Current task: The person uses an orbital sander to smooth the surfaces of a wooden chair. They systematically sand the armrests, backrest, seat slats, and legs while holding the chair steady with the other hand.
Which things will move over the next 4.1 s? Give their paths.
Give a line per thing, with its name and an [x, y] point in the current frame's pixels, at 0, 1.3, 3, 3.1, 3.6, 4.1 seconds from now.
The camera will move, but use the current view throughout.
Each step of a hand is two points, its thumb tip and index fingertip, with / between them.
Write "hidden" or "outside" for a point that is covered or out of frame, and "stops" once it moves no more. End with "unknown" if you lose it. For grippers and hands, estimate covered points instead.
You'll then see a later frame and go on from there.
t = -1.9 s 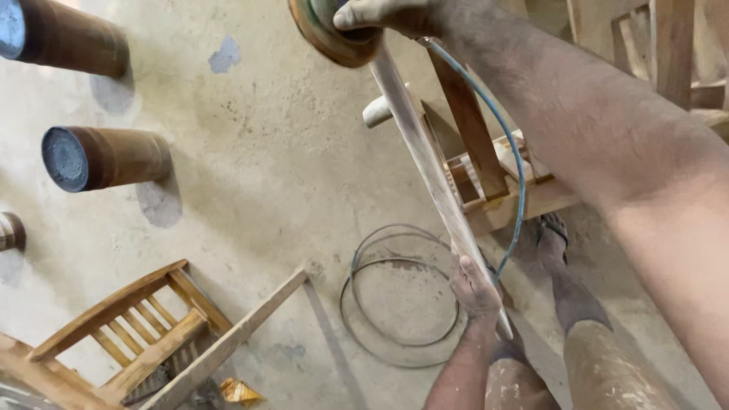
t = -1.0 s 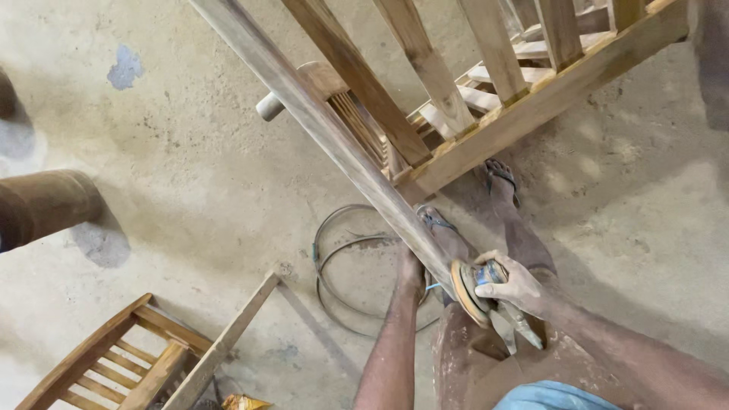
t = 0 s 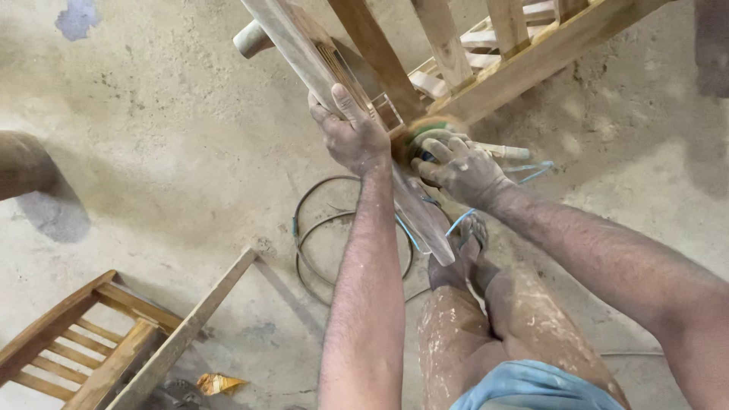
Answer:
orbital sander: [431, 143] [560, 74] outside outside [508, 89] hidden
blue air hose: [461, 219] [530, 201] [607, 184] [609, 184] [612, 185] hidden
left hand: [337, 86]/[310, 88] [335, 87]/[298, 99] [323, 89]/[281, 121] [321, 92]/[280, 122] [321, 86]/[279, 118] [320, 95]/[278, 125]
right hand: [432, 177]/[416, 166] [545, 75]/[564, 63] [665, 11]/outside [664, 14]/outside [493, 122]/[512, 91] unknown

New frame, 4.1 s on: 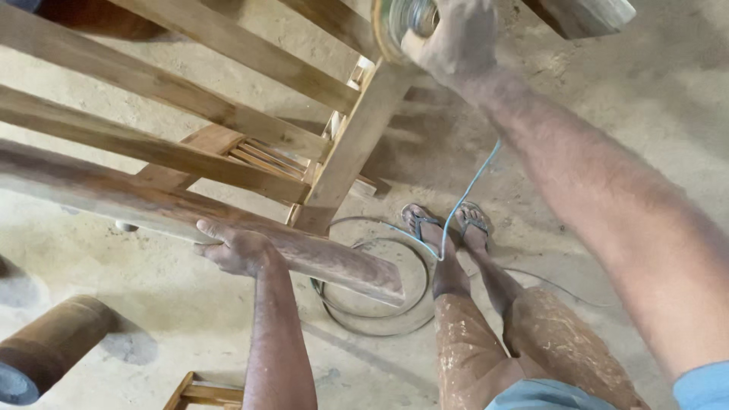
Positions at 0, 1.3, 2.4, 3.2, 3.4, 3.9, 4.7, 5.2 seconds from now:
orbital sander: hidden [313, 204] [268, 187] [79, 131] [141, 143] [271, 185] [267, 172] [275, 152]
blue air hose: hidden [402, 262] [360, 270] [292, 232] [297, 254] [345, 269] [343, 241] [352, 223]
left hand: [202, 223]/[198, 249] [205, 217]/[205, 226] [206, 223]/[208, 210] [212, 213]/[213, 211] [218, 213]/[217, 210] [214, 216]/[213, 213] [216, 208]/[211, 209] [218, 206]/[212, 206]

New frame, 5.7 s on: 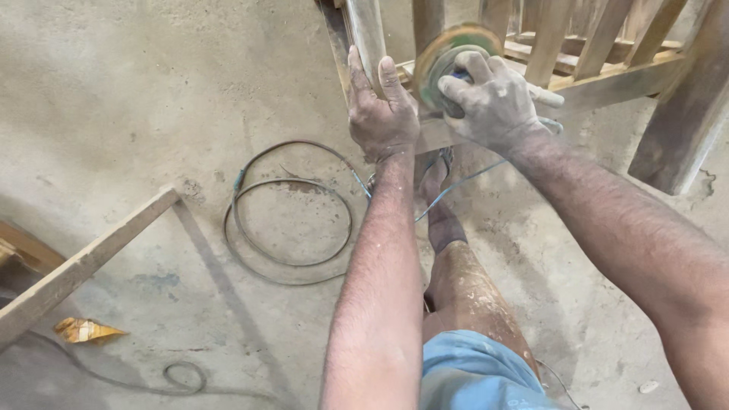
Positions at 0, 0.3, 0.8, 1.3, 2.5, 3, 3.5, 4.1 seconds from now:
orbital sander: [456, 74] [475, 62] outside outside [478, 86] [492, 69] [494, 68] [497, 66]
blue air hose: [458, 184] [465, 186] [444, 177] [537, 102] [446, 192] [453, 190] [511, 135] [473, 191]
left hand: [388, 60]/[351, 48] [386, 63]/[351, 50] [387, 59]/[349, 51] [390, 63]/[350, 55] [389, 67]/[346, 62] [390, 70]/[347, 65] [386, 69]/[343, 70] [384, 69]/[340, 71]
right hand: [451, 109]/[449, 88] [459, 102]/[460, 76] outside outside [461, 105]/[482, 79] [479, 84]/[502, 54] outside [481, 91]/[504, 59]

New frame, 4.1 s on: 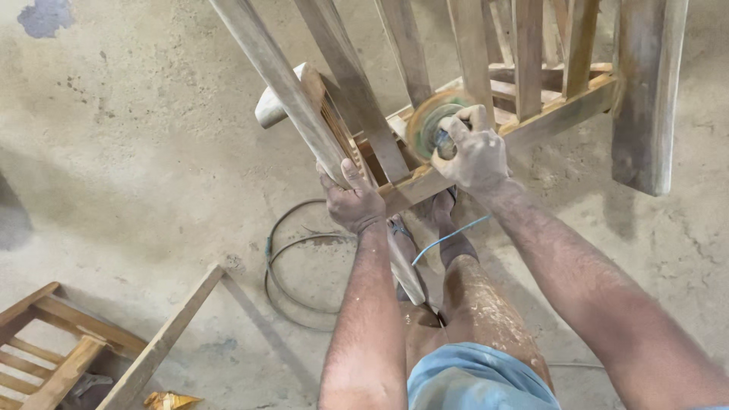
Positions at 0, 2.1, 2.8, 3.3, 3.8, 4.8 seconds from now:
orbital sander: [442, 129] [438, 5] [484, 88] hidden hidden [576, 76]
blue air hose: [450, 235] [472, 198] [478, 214] hidden hidden [523, 196]
left hand: [346, 160]/[317, 163] [343, 165]/[311, 172] [341, 164]/[315, 171] [341, 167]/[318, 175] [337, 168]/[314, 177] [333, 170]/[302, 185]
right hand: [436, 149]/[444, 124] [450, 35]/[472, 6] [470, 104]/[487, 79] unknown

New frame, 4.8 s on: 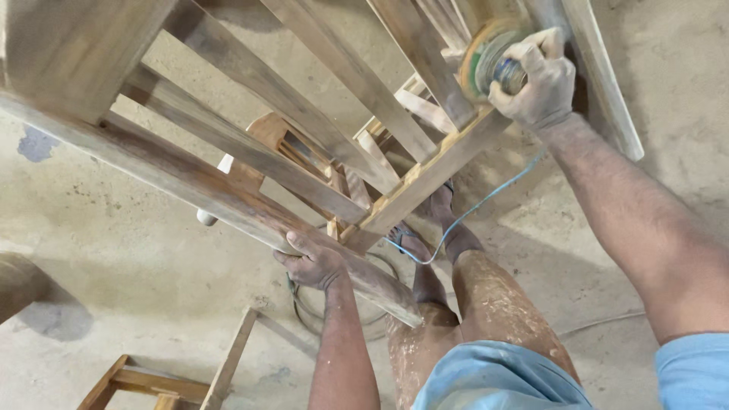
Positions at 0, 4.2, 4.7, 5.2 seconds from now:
orbital sander: [501, 66] outside hidden hidden
blue air hose: [484, 199] [368, 209] hidden hidden
left hand: [290, 231]/[273, 245] [304, 222]/[288, 234] [299, 222]/[286, 235] [300, 213]/[277, 223]
right hand: [498, 81]/[514, 58] outside unknown

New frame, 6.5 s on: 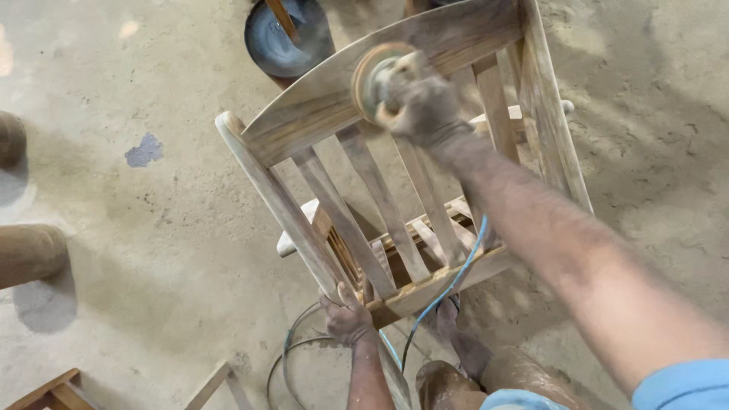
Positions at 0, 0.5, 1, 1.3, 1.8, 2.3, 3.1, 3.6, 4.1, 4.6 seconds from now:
orbital sander: [387, 83] [370, 50] [530, 46] [562, 151] [612, 306] [479, 264] [431, 390] [485, 390] [551, 353] outside
blue air hose: [465, 268] [467, 267] [559, 235] [590, 306] [566, 363] [502, 362] outside outside [420, 394] [604, 386]
left hand: [343, 281]/[324, 289] [343, 282]/[316, 291] [342, 283]/[305, 284] [342, 286]/[305, 285] [345, 281]/[308, 279] [390, 355]/[355, 349] [373, 406]/[376, 397] [392, 378]/[402, 367] [365, 383]/[374, 369] [488, 334]/[479, 329]
right hand: [386, 102]/[391, 81] [377, 55]/[383, 31] [543, 69]/[546, 46] [550, 179]/[535, 170] [620, 332]/[586, 313] [483, 281]/[486, 256] [429, 379]/[421, 365] [483, 393]/[498, 368] [555, 359]/[570, 341] outside

